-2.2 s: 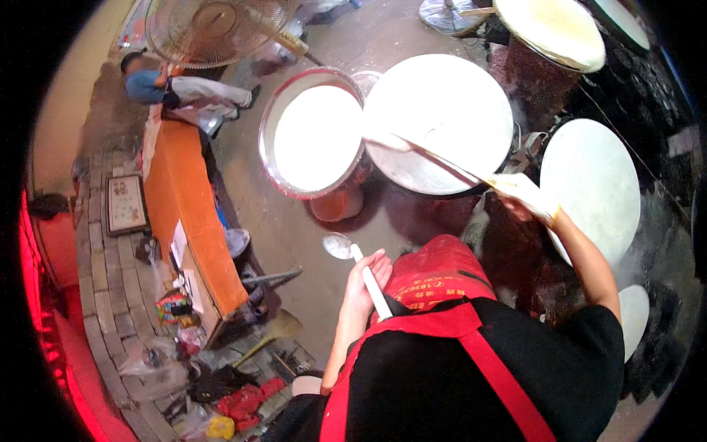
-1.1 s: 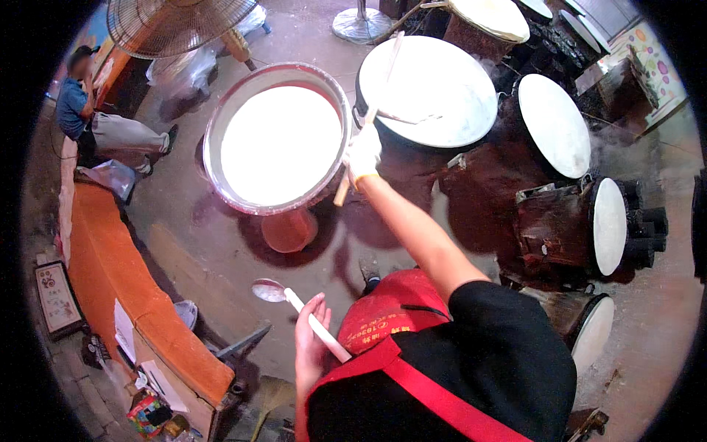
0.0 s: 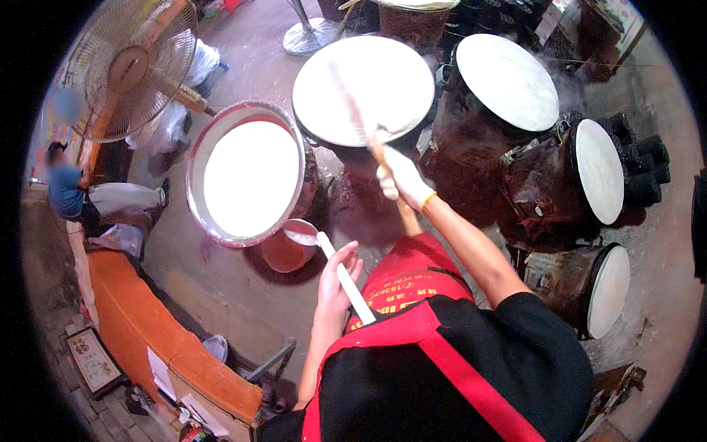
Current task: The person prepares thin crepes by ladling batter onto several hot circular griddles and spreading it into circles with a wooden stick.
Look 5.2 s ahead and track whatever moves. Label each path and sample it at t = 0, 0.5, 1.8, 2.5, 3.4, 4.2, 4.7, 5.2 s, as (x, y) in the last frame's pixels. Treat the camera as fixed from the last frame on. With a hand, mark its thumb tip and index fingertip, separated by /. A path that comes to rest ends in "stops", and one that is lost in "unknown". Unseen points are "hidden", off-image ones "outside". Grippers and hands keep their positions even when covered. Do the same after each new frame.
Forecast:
metal ladle with white handle: (329, 254) (358, 221) (373, 181) (349, 149) (428, 209) (592, 231) (617, 252) (623, 278)
long flat wooden spreading stick: (377, 149) (399, 144) (408, 102) (449, 139) (534, 219) (629, 243) outside outside
thin round pale crepe: (609, 291) (609, 291) (609, 291) (609, 291) (609, 291) (609, 291) outside outside
left hand: (346, 251)/(351, 245) (375, 215)/(380, 211) (387, 186)/(385, 192) (353, 147)/(363, 148) (424, 214)/(427, 220) (590, 232)/(587, 238) (616, 252)/(615, 257) (626, 273)/(620, 283)
right hand: (387, 153)/(379, 158) (434, 153)/(423, 156) (437, 123)/(431, 114) (450, 132)/(441, 127) (520, 244)/(518, 251) (617, 268)/(609, 273) outside outside

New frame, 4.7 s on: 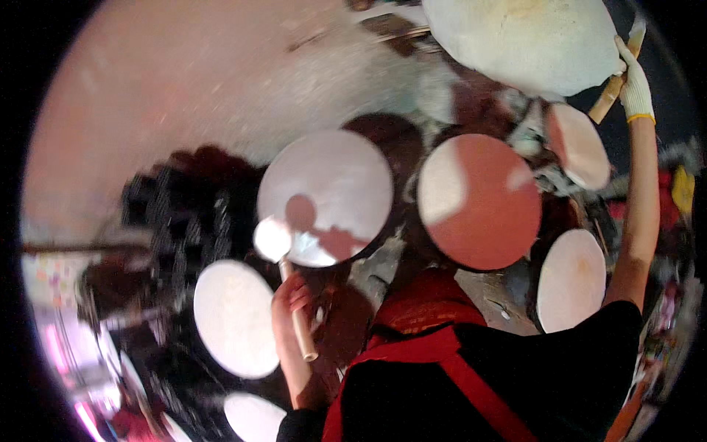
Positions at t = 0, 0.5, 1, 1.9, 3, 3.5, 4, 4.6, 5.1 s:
metal ladle with white handle: (288, 276) (307, 262) (319, 268) (316, 165) (274, 307) (295, 318) (309, 328) (330, 347) (311, 322)
long flat wooden spreading stick: (619, 72) (613, 184) (601, 197) (388, 202) (364, 206) (329, 218) (345, 205) (322, 177) (352, 223)
thin round pale crepe: (521, 35) (578, 130) (575, 144) stops
left hand: (289, 278)/(294, 274) (298, 268)/(314, 255) (311, 283)/(311, 268) (313, 181)/(313, 179) (287, 304)/(291, 310) (308, 316)/(315, 309) (322, 324)/(327, 317) (342, 338)/(347, 332) (328, 323)/(331, 317)
right hand: (615, 40)/(608, 36) (612, 169)/(607, 168) (594, 191)/(593, 191) (401, 261)/(406, 239) (374, 222)/(371, 208) (353, 229)/(343, 218) (393, 207)/(379, 201) (368, 179)/(355, 177) (400, 232)/(389, 224)

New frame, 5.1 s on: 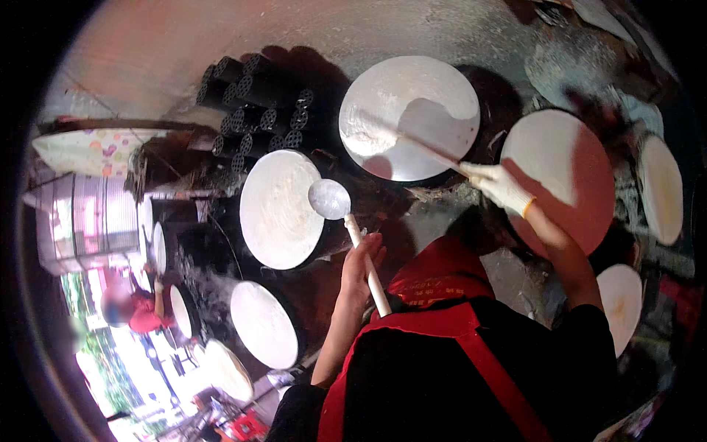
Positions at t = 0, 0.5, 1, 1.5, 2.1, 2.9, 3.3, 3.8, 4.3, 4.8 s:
metal ladle with white handle: (352, 232) (314, 285) (312, 295) (333, 282) (370, 265) (365, 252) (372, 246) (389, 171) (349, 179) (379, 260)
long flat wooden spreading stick: (431, 151) (356, 166) (417, 192) (447, 188) (473, 134) (459, 175) (446, 157) (425, 191) (417, 197) (449, 203)
left hand: (368, 240)/(374, 236) (328, 295)/(335, 288) (324, 303)/(331, 298) (344, 293)/(351, 287) (385, 274)/(392, 267) (376, 262)/(379, 259) (380, 256)/(383, 254) (396, 168)/(398, 169) (360, 180)/(361, 182) (384, 265)/(380, 269)
right hand: (475, 179)/(467, 167) (363, 183)/(358, 177) (421, 210)/(425, 197) (457, 212)/(455, 201) (482, 143)/(476, 135) (453, 189)/(462, 172) (456, 181)/(457, 164) (439, 228)/(441, 211) (439, 228)/(439, 208) (453, 265)/(468, 247)

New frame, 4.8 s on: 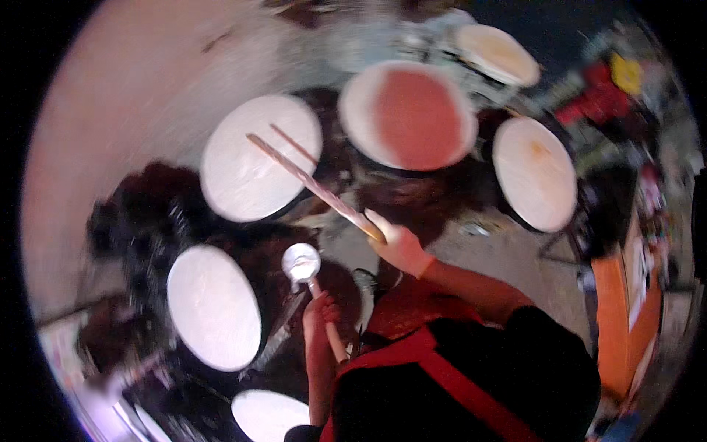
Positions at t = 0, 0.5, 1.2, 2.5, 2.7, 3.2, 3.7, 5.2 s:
metal ladle with white handle: (315, 292) (373, 266) (464, 215) (394, 131) (413, 141) (516, 257) (536, 304) (482, 412)
long flat wooden spreading stick: (329, 199) (532, 133) (547, 125) (463, 72) (476, 77) (574, 195) (563, 206) (479, 426)
thin round crepe with browned spot: (535, 173) (535, 173) (535, 173) (497, 55) (500, 58) (503, 62) stops
left hand: (322, 293)/(321, 299) (374, 271)/(379, 267) (468, 218)/(468, 211) (406, 137)/(398, 141) (426, 151)/(416, 151) (520, 266)/(517, 254) (540, 310)/(535, 298) (483, 410)/(482, 410)
right hand: (372, 242)/(371, 220) (547, 169)/(547, 166) (559, 155)/(560, 157) (491, 81)/(492, 77) (500, 87)/(500, 85) (566, 216)/(562, 211) (552, 221)/(551, 220) (480, 411)/(474, 422)

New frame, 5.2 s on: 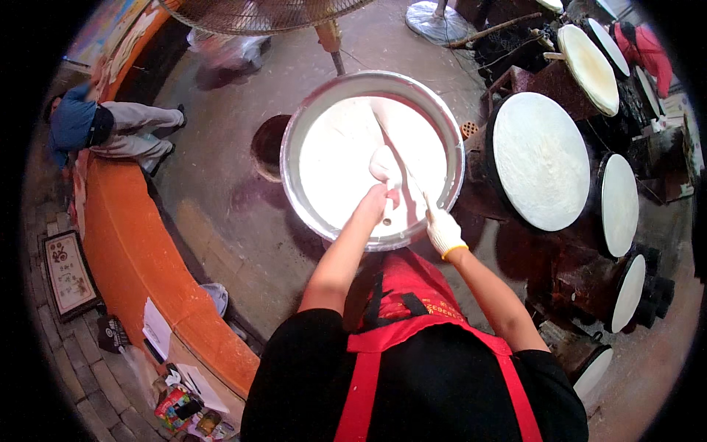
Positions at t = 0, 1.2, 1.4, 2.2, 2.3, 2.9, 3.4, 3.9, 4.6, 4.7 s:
metal ladle with white handle: (387, 182) (325, 93) (368, 144) outside outside outside (487, 425) (502, 387) (489, 371) (485, 372)
long flat wooden spreading stick: (411, 177) (443, 168) (474, 270) outside outside outside (403, 434) (433, 438) (416, 441) outside
left hand: (386, 185)/(393, 188) (329, 78)/(326, 100) (363, 135)/(364, 164) outside outside outside (476, 423)/(473, 421) (484, 390)/(485, 383) (472, 375)/(468, 375) (468, 374)/(465, 374)
right hand: (430, 216)/(429, 192) (436, 286)/(458, 269) (429, 343)/(453, 344) outside outside (393, 437)/(395, 440) (402, 431)/(402, 431) (426, 438)/(427, 438) (410, 440)/(412, 439) (403, 441)/(404, 441)

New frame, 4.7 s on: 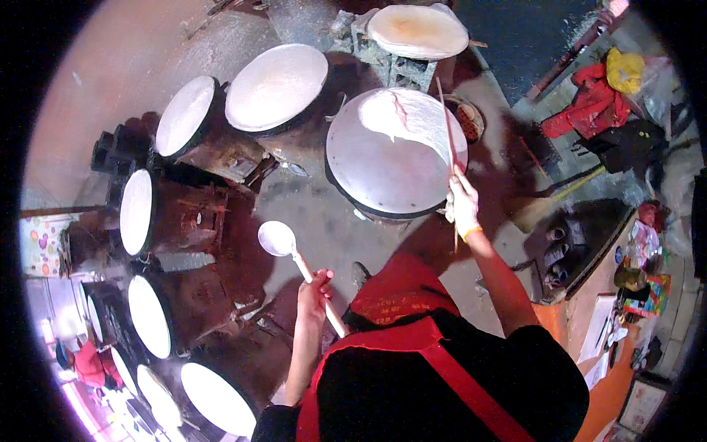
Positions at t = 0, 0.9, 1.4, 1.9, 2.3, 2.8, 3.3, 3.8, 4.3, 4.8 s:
metal ladle with white handle: (300, 266) (337, 298) (335, 304) (296, 285) (263, 333) (277, 314) (301, 306) (345, 294) (343, 286) (363, 275)
long flat wooden spreading stick: (451, 160) (408, 165) (424, 184) (440, 194) (334, 154) (402, 203) (413, 208) (446, 193) (466, 189) (440, 182)
left hand: (321, 273)/(325, 272) (356, 297)/(355, 287) (356, 307)/(354, 295) (312, 299)/(316, 292) (281, 342)/(284, 335) (294, 326)/(297, 314) (320, 317)/(323, 307) (367, 304)/(366, 294) (365, 293)/(366, 292) (369, 290)/(372, 285)
right hand: (452, 179)/(452, 168) (456, 175)/(442, 172) (474, 199)/(461, 193) (443, 264)/(436, 256) (328, 160)/(332, 154) (396, 219)/(399, 210) (421, 230)/(415, 223) (465, 218)/(457, 215) (456, 206)/(457, 191) (450, 208)/(448, 195)

